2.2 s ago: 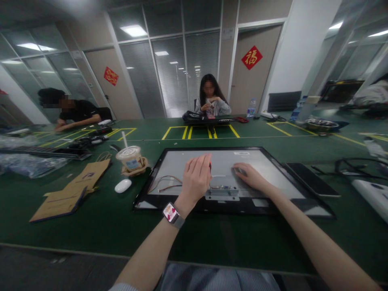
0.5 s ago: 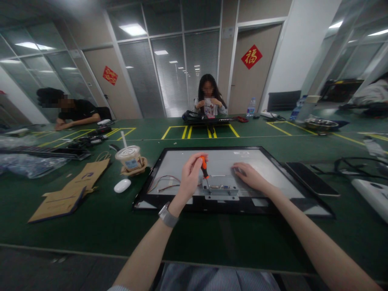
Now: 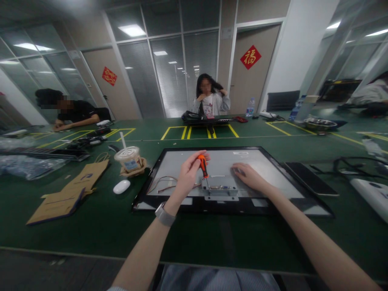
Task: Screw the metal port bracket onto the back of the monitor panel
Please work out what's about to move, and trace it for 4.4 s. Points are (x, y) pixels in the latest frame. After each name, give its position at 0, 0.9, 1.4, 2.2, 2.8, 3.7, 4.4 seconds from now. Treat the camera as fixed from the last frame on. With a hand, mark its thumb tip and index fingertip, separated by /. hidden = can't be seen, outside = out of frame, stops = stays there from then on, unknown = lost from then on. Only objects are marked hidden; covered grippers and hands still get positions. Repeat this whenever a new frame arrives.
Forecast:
left hand: (202, 159)/(206, 153) (200, 160)/(208, 156) (200, 161)/(208, 155) (204, 163)/(209, 159) (200, 161)/(208, 155) (201, 161)/(209, 157) (213, 168)/(209, 166)

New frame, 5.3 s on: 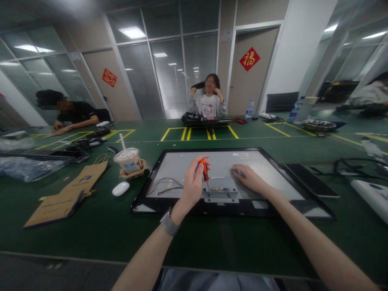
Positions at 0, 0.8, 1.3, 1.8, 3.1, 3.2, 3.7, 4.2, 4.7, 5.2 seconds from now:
left hand: (201, 163)/(209, 158) (202, 165)/(210, 161) (209, 168)/(207, 162) (202, 165)/(207, 159) (202, 165)/(209, 156) (206, 165)/(210, 156) (205, 166)/(209, 158) (209, 169)/(211, 164) stops

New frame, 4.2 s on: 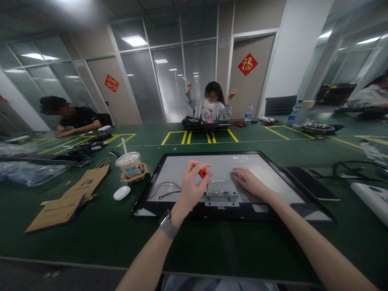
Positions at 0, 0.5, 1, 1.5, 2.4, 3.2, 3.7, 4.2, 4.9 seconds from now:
orange and black screwdriver: (206, 181) (208, 181) (209, 180) (209, 179) (209, 180) (208, 181) (208, 179) (213, 176) (220, 181)
left hand: (209, 172)/(211, 167) (212, 175)/(213, 167) (211, 175)/(214, 165) (208, 175)/(214, 163) (209, 174)/(215, 164) (212, 175)/(214, 165) (211, 176)/(213, 161) (211, 171)/(207, 159) (220, 177)/(217, 165)

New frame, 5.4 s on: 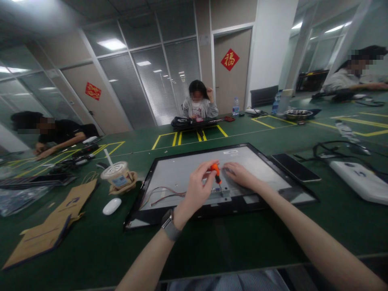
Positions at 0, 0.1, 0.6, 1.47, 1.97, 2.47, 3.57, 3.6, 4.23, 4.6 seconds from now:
left hand: (215, 172)/(220, 163) (221, 170)/(225, 163) (225, 160)/(227, 161) (228, 168)/(236, 166) (227, 167)/(238, 164) (225, 168)/(232, 165) (227, 175)/(229, 167) (228, 176)/(230, 167) (222, 174)/(234, 168) (220, 173)/(234, 167)

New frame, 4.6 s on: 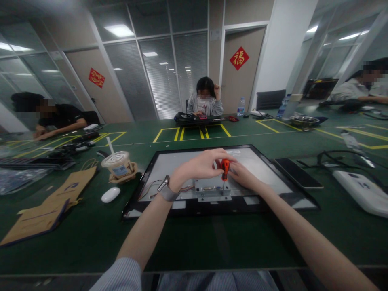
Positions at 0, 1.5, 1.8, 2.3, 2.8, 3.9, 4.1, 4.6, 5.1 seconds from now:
orange and black screwdriver: (225, 175) (221, 173) (221, 173) (220, 172) (216, 165) (177, 173) stops
left hand: (224, 172)/(239, 166) (225, 170)/(218, 169) (231, 168)/(216, 166) (229, 164)/(213, 164) (221, 158)/(208, 159) (172, 177)/(173, 176) (174, 176)/(176, 176) (178, 172)/(181, 170) (183, 174)/(185, 171)

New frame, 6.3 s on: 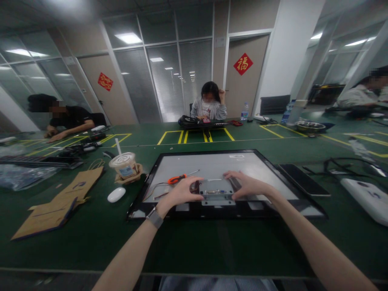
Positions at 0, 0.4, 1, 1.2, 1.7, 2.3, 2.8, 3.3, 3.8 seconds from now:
orange and black screwdriver: (182, 177) (182, 177) (182, 177) (182, 177) (182, 177) (182, 177) (182, 177) (183, 176) (178, 163)
metal port bracket: (217, 192) (215, 184) (215, 183) (215, 183) (217, 186) (217, 192) stops
left hand: (202, 199)/(204, 180) (201, 190)/(203, 174) (202, 188)/(206, 175) (202, 188)/(206, 174) (203, 191)/(205, 176) (202, 199)/(206, 183) (200, 191)/(201, 178) (177, 180)/(176, 181) (174, 168)/(174, 166)
right hand: (231, 199)/(223, 181) (229, 189)/(223, 172) (227, 188)/(222, 172) (227, 188)/(222, 173) (231, 192)/(224, 176) (234, 198)/(224, 179) (233, 199)/(224, 181) (231, 198)/(223, 180) (227, 197)/(219, 182)

